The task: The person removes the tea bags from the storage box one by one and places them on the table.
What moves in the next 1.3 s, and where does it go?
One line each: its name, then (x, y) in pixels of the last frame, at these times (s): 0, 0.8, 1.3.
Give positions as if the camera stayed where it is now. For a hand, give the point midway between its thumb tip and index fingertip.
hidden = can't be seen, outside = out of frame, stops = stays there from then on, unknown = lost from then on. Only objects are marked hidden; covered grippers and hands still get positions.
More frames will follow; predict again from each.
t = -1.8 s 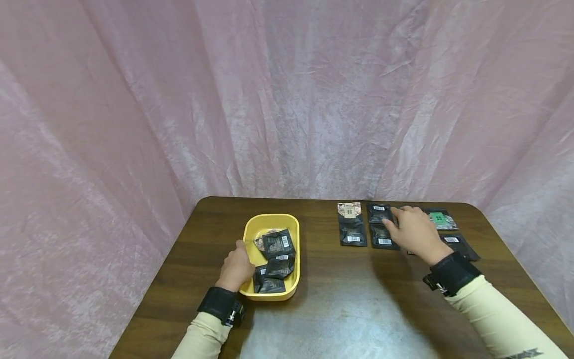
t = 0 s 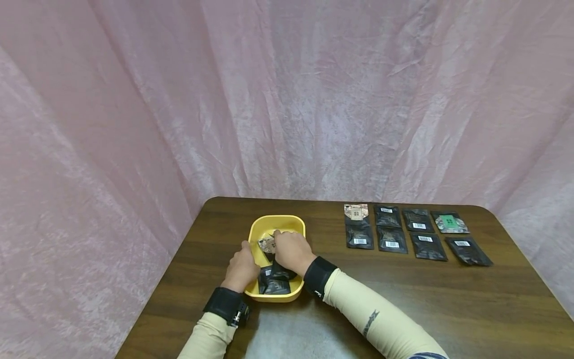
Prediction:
black tea bag with barcode: (280, 247) (278, 243) (282, 231)
right hand: (276, 242) (272, 240) (275, 229)

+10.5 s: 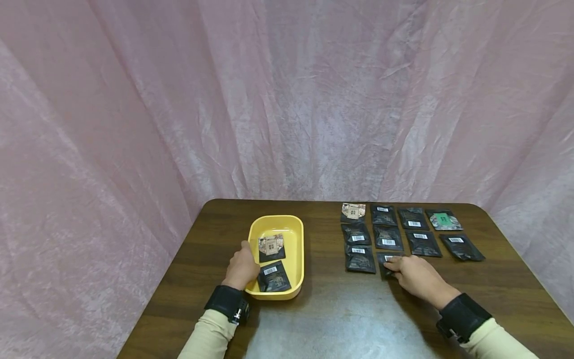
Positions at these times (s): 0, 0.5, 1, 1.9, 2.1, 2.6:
right hand: (385, 268) (381, 272) (381, 274) (379, 266) (375, 258) (339, 237)

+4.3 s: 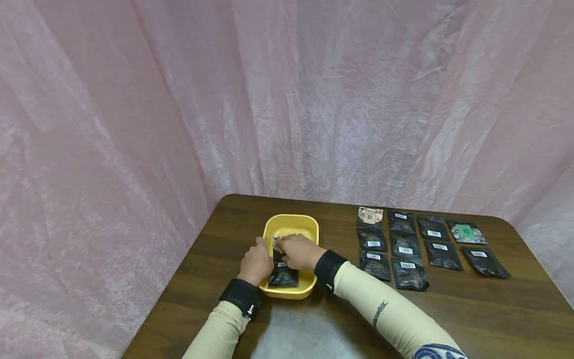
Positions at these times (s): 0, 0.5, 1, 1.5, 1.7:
beige patterned tea bag: (280, 245) (280, 244) (280, 241) (282, 239) (288, 234)
right hand: (278, 252) (281, 251) (280, 243) (282, 240) (288, 235)

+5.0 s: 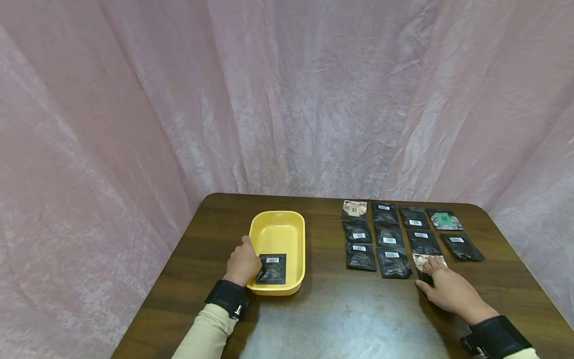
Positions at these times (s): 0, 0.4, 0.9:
right hand: (417, 271) (417, 266) (378, 244)

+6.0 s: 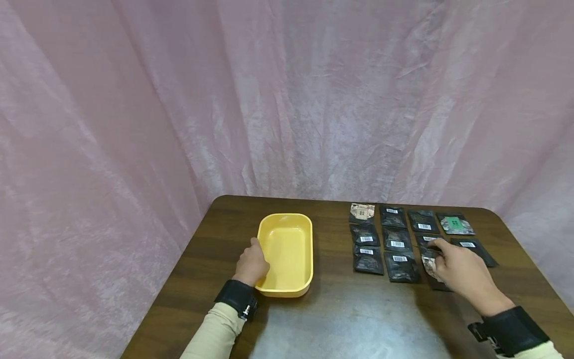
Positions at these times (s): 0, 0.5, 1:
black tea bag with barcode: (434, 247) (484, 285) (482, 283)
right hand: (429, 249) (489, 286) (486, 288)

